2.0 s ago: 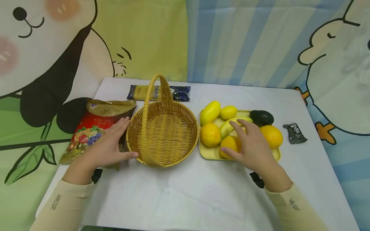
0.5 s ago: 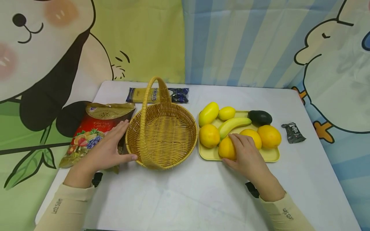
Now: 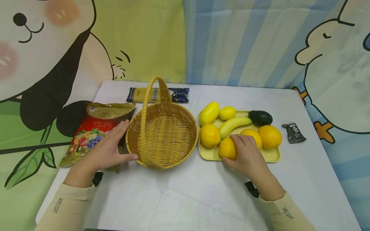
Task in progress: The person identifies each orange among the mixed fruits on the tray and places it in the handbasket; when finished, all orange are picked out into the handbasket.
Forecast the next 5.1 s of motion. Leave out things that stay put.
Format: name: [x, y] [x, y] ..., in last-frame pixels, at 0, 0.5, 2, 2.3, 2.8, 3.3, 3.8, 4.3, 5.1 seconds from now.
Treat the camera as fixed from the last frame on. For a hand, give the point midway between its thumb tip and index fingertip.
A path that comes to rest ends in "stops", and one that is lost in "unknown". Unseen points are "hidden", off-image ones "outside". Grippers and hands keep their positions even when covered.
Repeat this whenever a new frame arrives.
orange: [229, 148] [229, 146] [221, 132] [216, 130] [209, 128] [199, 126] [190, 125] [180, 125] [164, 127]
right hand: [227, 148] [227, 145] [218, 132] [214, 130] [206, 128] [196, 125] [186, 124] [175, 124] [159, 127]

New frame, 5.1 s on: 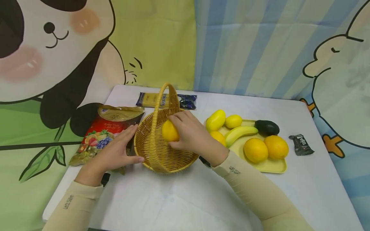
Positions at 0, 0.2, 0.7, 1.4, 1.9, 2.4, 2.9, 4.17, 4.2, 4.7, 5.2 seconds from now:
orange: [172, 131] [169, 131] [166, 130] [159, 133] [154, 136] [152, 138] stops
right hand: [167, 130] [164, 131] [162, 129] [157, 135] [149, 136] [147, 136] [147, 137] [156, 130] [157, 129] [178, 120] [197, 119]

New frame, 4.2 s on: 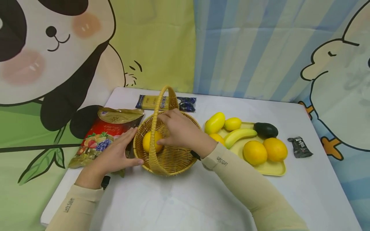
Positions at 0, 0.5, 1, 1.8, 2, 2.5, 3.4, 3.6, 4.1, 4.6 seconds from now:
right hand: [156, 131] [177, 122] [196, 121] [210, 130] [212, 134] [211, 141] stops

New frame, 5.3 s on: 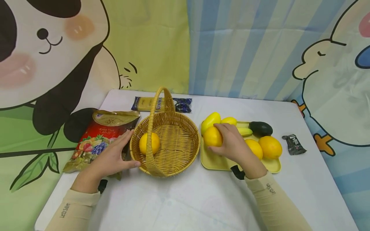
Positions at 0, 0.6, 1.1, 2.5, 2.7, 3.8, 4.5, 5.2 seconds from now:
orange: [213, 137] [210, 130] [202, 125] [176, 119] [174, 120] [162, 126] [161, 129] [162, 129]
right hand: [210, 137] [206, 129] [199, 124] [172, 119] [169, 120] [158, 125] [156, 128] [158, 129]

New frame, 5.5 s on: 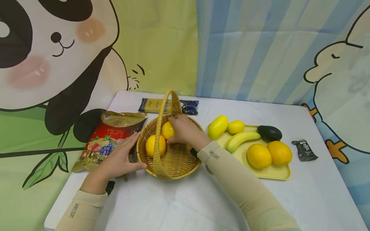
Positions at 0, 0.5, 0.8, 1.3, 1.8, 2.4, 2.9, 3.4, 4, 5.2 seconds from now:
right hand: [166, 130] [169, 127] [175, 123] [187, 122] [202, 125] [221, 128] [237, 134] [248, 142] [254, 150] [255, 155]

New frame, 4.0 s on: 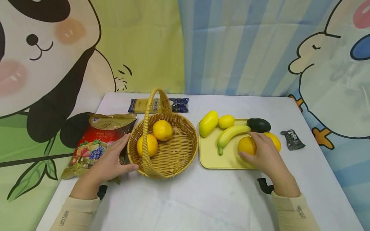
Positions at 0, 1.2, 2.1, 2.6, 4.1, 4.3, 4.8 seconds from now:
orange: [249, 148] [248, 149] [241, 145] [239, 140] [210, 125] [204, 125] [187, 128]
right hand: [244, 144] [246, 149] [239, 145] [238, 139] [207, 125] [201, 126] [184, 129]

